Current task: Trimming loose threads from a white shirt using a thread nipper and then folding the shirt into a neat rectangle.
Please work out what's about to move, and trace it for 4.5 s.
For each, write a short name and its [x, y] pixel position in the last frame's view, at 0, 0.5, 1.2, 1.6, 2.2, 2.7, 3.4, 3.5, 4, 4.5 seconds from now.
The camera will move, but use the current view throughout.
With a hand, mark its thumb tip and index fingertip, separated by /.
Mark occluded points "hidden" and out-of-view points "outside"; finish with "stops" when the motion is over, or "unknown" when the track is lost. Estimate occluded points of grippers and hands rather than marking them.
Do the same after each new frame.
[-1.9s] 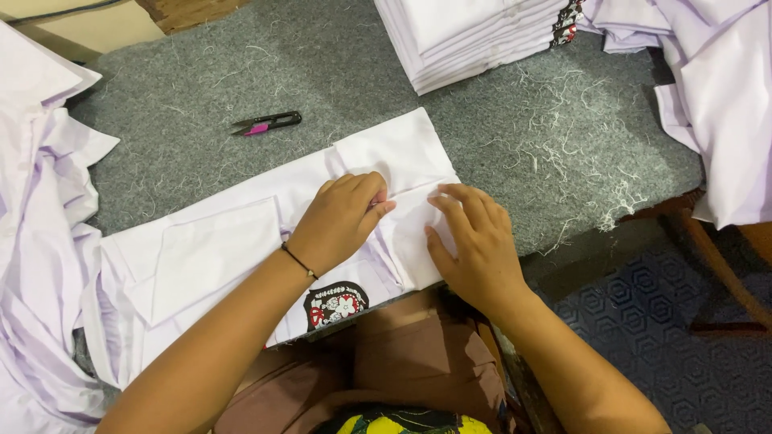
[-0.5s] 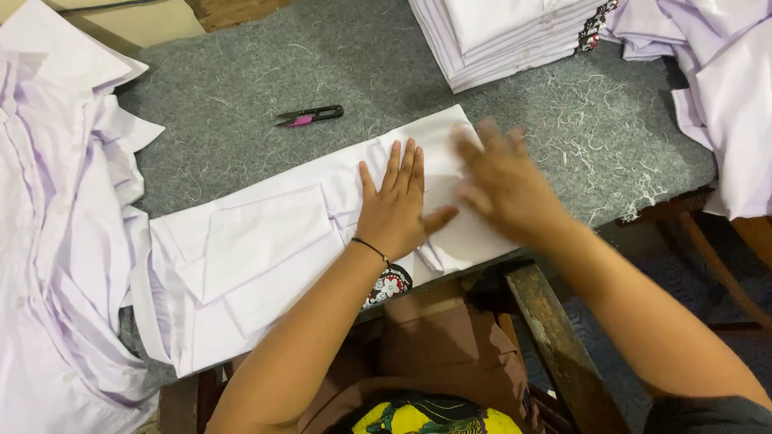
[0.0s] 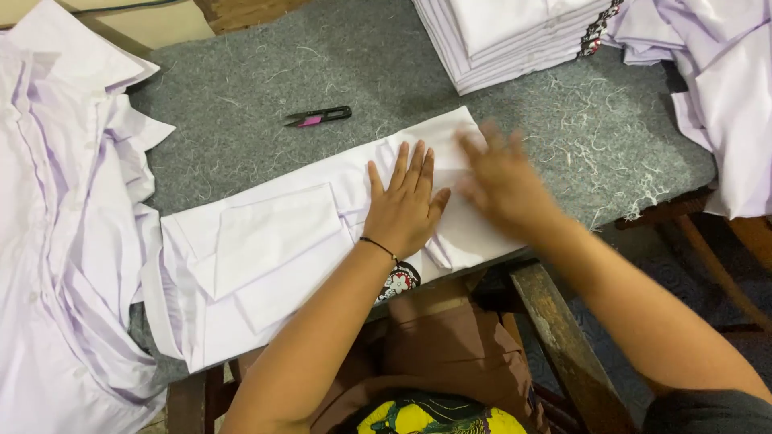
left hand: [449, 191]/[431, 154] [432, 189]/[430, 153] [433, 190]/[432, 158] [432, 191]/[433, 162] [427, 195]/[435, 163] [437, 399]/[454, 367] [438, 285]/[430, 242] [438, 287]/[426, 228] [456, 257]/[439, 206] [400, 146]/[380, 119]
right hand: [460, 187]/[455, 145] [461, 186]/[462, 146] [466, 314]/[462, 303] [453, 257]/[430, 218] [456, 200]/[448, 176] [455, 193]/[443, 160] [451, 197]/[442, 165] stops

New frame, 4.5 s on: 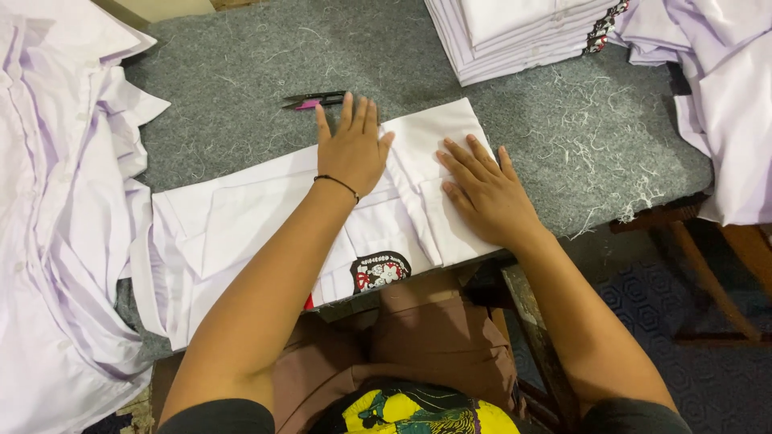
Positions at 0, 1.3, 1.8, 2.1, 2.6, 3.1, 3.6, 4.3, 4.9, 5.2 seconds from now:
white collared shirt with badge: [328, 223] [328, 223] [328, 223] [328, 223] [328, 223] [328, 223] [328, 223] [294, 241] [273, 214] [270, 220]
left hand: [395, 133]/[376, 104] [429, 246]/[427, 210] [425, 249]/[428, 210] [424, 248]/[428, 209] [423, 251]/[428, 212] [423, 250]/[428, 211] [418, 249]/[423, 209] [368, 244]/[370, 185] [206, 236]/[215, 225] [179, 244]/[187, 238]
right hand: [446, 187]/[439, 156] [410, 187]/[399, 154] [436, 120]/[446, 90] [425, 200]/[428, 160] [447, 131]/[449, 101] [437, 201]/[443, 160] [491, 211]/[508, 193] [401, 228]/[401, 208] [190, 377]/[155, 335] outside/[141, 426]

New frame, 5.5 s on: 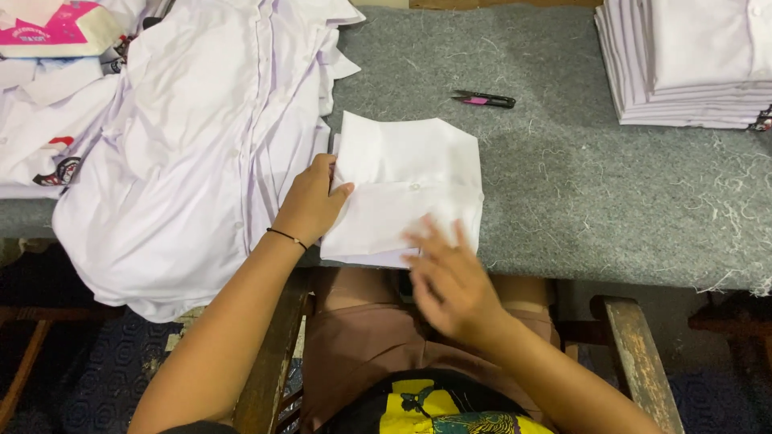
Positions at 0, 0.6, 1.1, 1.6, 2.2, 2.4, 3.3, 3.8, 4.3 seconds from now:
left hand: [348, 184]/[335, 167] [349, 190]/[328, 165] [445, 218]/[431, 175] [437, 226]/[427, 183] [434, 228]/[422, 190] [431, 227]/[422, 182] [430, 223]/[409, 177] [432, 229]/[414, 178] [492, 330]/[502, 263]
right hand: [411, 274]/[403, 258] [481, 261]/[462, 238] [482, 122]/[475, 115] [458, 133]/[458, 130] [350, 181]/[328, 171] [359, 141]/[349, 128] [415, 142]/[406, 116] [440, 166]/[427, 145] [444, 167]/[431, 147]

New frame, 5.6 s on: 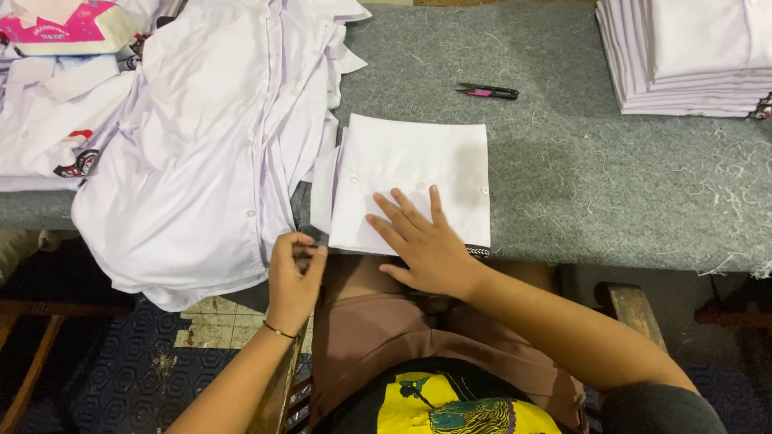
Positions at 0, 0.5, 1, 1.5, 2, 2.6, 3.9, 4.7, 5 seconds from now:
white collared shirt with badge: [408, 188] [406, 187] [457, 141] [463, 188] [460, 197] [459, 194] [452, 195] [454, 187] [460, 183]
left hand: [326, 248]/[320, 242] [344, 224]/[347, 232] [336, 185]/[302, 139] [414, 150]/[394, 118] [402, 127]/[399, 123] [402, 119]/[407, 114] [550, 230]/[555, 231] [556, 242]/[542, 241] [551, 229]/[551, 207]
right hand: [381, 269]/[371, 218] [383, 239]/[357, 205] [530, 141]/[506, 134] [522, 139]/[525, 122] [514, 117]/[507, 117] [517, 116]/[516, 110] [505, 119]/[496, 105] [500, 118]/[500, 108] [509, 131]/[508, 91]

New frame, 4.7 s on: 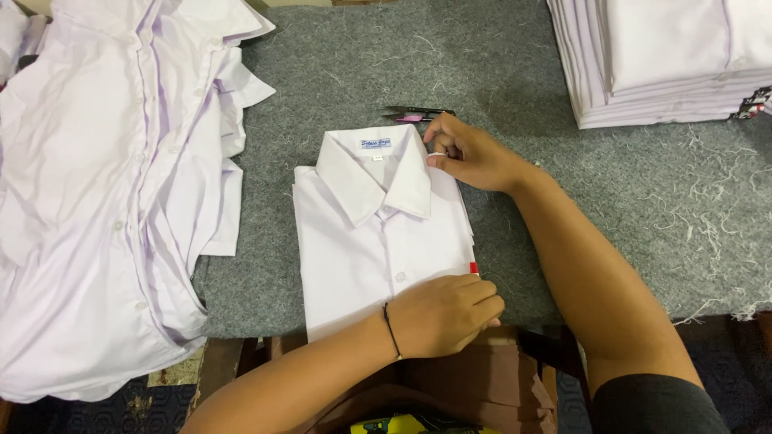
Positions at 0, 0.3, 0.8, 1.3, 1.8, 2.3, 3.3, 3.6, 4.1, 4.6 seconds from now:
left hand: [498, 321]/[483, 318] [489, 312]/[488, 282] [486, 328]/[483, 259] [488, 326]/[484, 259] [485, 324]/[482, 259] [504, 357]/[499, 290] [356, 283]/[363, 264] [281, 207]/[273, 193] [259, 192]/[267, 200] [285, 180]/[284, 168]
right hand: [429, 159]/[428, 146] [437, 180]/[434, 126] [452, 140]/[467, 85] [447, 157]/[461, 83] [398, 205]/[383, 139] [387, 204]/[364, 166] [390, 208]/[395, 163] [369, 281]/[369, 234] [368, 281]/[368, 236] unknown

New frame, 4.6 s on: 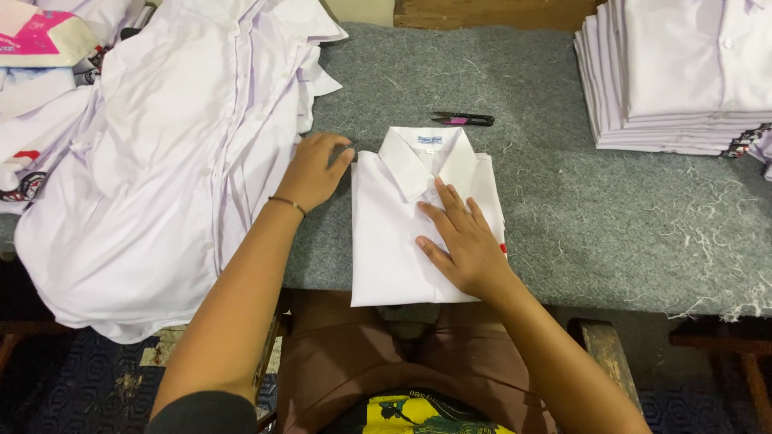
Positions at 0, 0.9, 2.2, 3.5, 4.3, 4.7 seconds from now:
left hand: [353, 151]/[350, 143] [364, 134]/[356, 158] [414, 202]/[392, 162] [433, 261]/[424, 210] [446, 300]/[427, 240] [464, 311]/[455, 247]

